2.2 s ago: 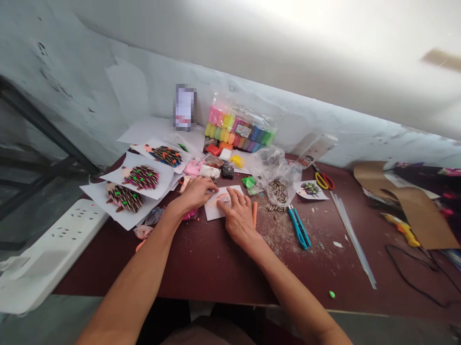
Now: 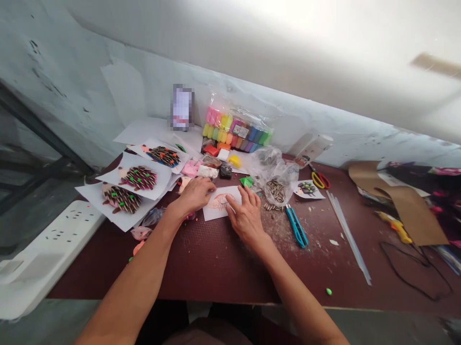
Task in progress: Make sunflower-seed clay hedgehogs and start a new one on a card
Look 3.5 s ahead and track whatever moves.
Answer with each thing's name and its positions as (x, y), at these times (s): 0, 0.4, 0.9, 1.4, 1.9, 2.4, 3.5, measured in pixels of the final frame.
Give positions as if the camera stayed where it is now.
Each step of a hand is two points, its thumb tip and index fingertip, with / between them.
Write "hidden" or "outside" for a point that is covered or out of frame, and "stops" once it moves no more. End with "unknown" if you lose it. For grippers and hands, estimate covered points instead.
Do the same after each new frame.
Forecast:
white clay lump: (208, 172) (208, 172) (208, 172) (211, 173) (209, 173) (212, 174) (219, 184)
left hand: (208, 193)/(215, 192) (208, 193)/(215, 192) (208, 193)/(216, 192) (203, 178)/(213, 174) (202, 180)/(212, 170) (214, 177)/(218, 168) (221, 182)/(221, 178)
right hand: (228, 206)/(226, 198) (231, 204)/(227, 197) (230, 205)/(227, 198) (230, 192)/(227, 192) (214, 174)/(216, 173) (214, 176)/(217, 174) (229, 189)/(226, 186)

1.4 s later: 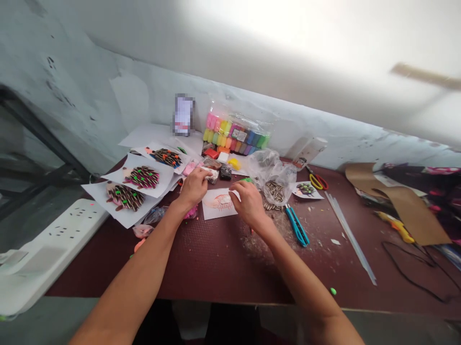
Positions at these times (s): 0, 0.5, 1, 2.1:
white clay lump: (211, 174) (209, 174) (212, 174) (219, 184)
left hand: (203, 179)/(213, 175) (202, 181)/(212, 172) (214, 176)/(218, 169) (220, 180)/(221, 178)
right hand: (230, 191)/(227, 191) (213, 175)/(216, 175) (214, 177)/(216, 174) (229, 188)/(225, 186)

